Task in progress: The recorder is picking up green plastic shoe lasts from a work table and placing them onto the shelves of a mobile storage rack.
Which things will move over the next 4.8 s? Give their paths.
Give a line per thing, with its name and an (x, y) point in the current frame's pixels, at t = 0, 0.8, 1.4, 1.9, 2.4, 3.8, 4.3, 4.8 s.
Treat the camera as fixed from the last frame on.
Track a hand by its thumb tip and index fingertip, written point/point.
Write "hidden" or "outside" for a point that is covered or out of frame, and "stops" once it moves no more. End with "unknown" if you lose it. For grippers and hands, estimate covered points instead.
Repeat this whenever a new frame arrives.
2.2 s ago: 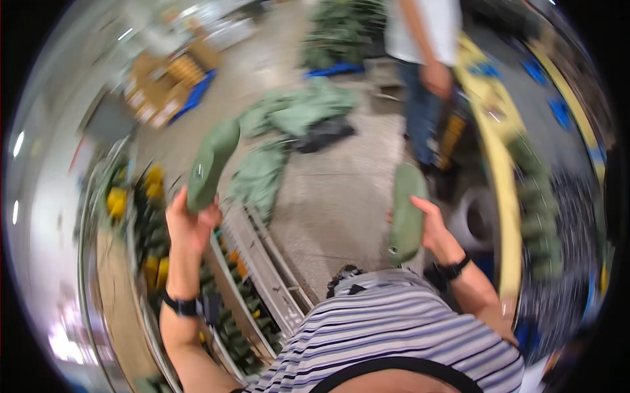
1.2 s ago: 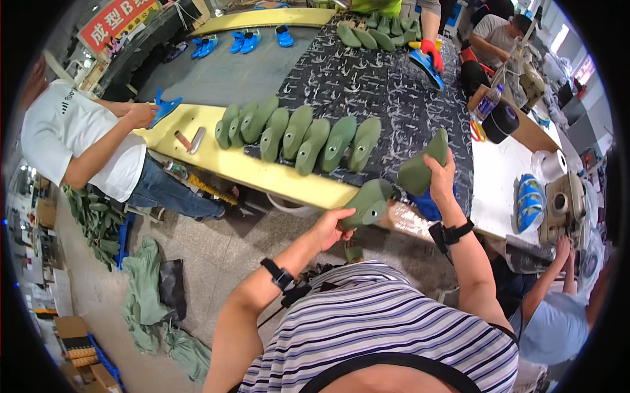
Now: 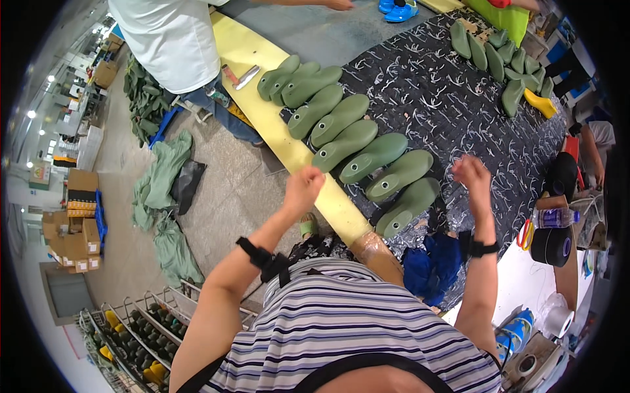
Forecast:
olive green shoe last: (408, 207) (412, 205) (412, 207) (430, 174) (374, 147) (363, 147) stops
olive green shoe last: (315, 110) (309, 91) (280, 81) (280, 81) (280, 81) (280, 81) (280, 81) hidden
olive green shoe last: (340, 120) (340, 120) (340, 120) (342, 104) (294, 90) (290, 91) (290, 91) hidden
olive green shoe last: (345, 144) (345, 144) (345, 144) (355, 123) (312, 100) (310, 97) (310, 97) hidden
teal green shoe last: (374, 157) (374, 157) (374, 157) (371, 154) (322, 134) (313, 121) stops
olive green shoe last: (400, 175) (400, 175) (400, 175) (402, 166) (348, 137) (343, 131) stops
left hand: (322, 177)/(318, 173) (311, 105)/(300, 92) (327, 114)/(321, 95) (345, 135)/(336, 120) (304, 110)/(292, 97) (425, 251)/(446, 236) (403, 274)/(424, 264) (237, 238)/(231, 226)
right hand: (467, 162)/(463, 158) (396, 218)/(416, 201) (394, 218)/(415, 201) (407, 169)/(425, 156) (351, 141)/(376, 130) (434, 262)/(452, 256) (434, 265)/(446, 254) (425, 220)/(437, 207)

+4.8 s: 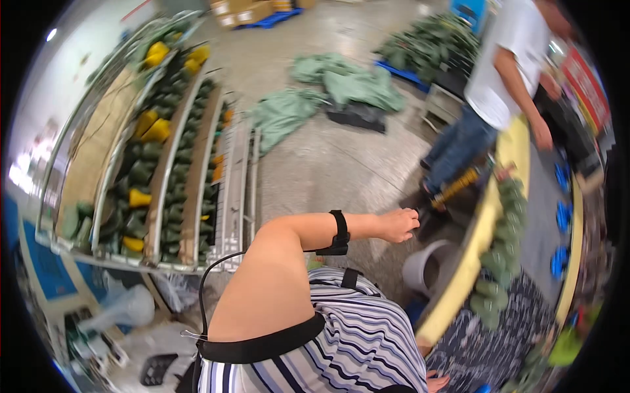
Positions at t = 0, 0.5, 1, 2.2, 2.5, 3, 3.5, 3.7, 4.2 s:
green shoe last: hidden (69, 226) (69, 226) (134, 127) (146, 124) (237, 133) (328, 190) (381, 225) (410, 302)
olive green shoe last: hidden (86, 211) (86, 211) (86, 211) (89, 197) (116, 52) (269, 125) (306, 171) (365, 245)
left hand: (408, 237)/(416, 227) (293, 89)/(297, 80) (77, 212)/(82, 201) (81, 201)/(85, 180) (90, 206)/(94, 190) (104, 42)/(117, 36) (272, 102)/(289, 104) (319, 143)/(326, 153) (373, 242)/(376, 245)
right hand: (437, 366)/(449, 369) (361, 193)/(365, 177) (296, 132)/(292, 122) (131, 109)/(126, 142) (151, 99)/(134, 132) (259, 128)/(243, 146) (348, 186)/(320, 189) (397, 221)/(369, 216) (425, 308)/(407, 291)

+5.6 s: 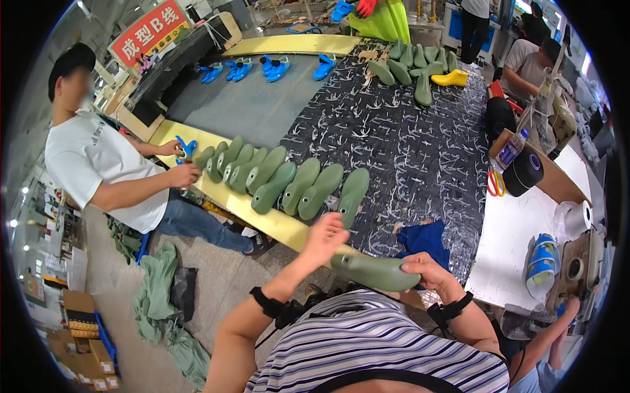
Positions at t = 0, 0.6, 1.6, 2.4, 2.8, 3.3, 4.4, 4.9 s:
left hand: (348, 239)/(342, 218) (352, 216)/(342, 194) (284, 286)/(274, 275) unknown
right hand: (403, 265)/(395, 269) (376, 129)/(372, 132) (334, 263)/(334, 263) (221, 387)/(224, 385) outside (189, 380)/(192, 381) outside outside

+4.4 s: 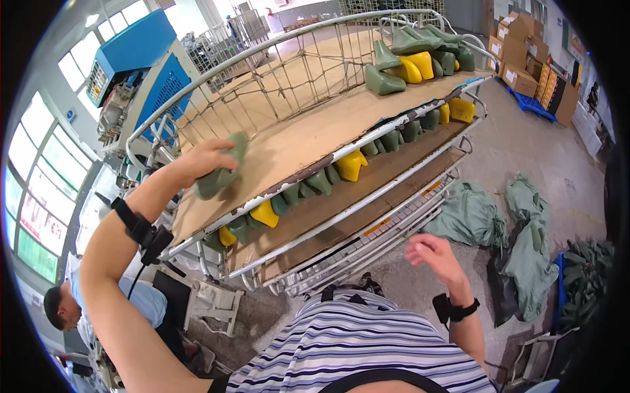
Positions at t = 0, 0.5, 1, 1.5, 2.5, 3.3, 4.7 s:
olive green shoe last: (222, 167) (426, 237) (443, 305) (427, 282) outside outside hidden
olive green shoe last: (386, 56) (386, 56) (386, 56) (396, 65) outside outside outside
left hand: (231, 163)/(234, 155) (440, 251)/(455, 230) (364, 76)/(399, 57) (378, 66)/(395, 58) outside outside outside
right hand: (420, 246)/(413, 241) (483, 231)/(468, 219) (478, 310)/(473, 306) (446, 297)/(451, 290) outside outside outside

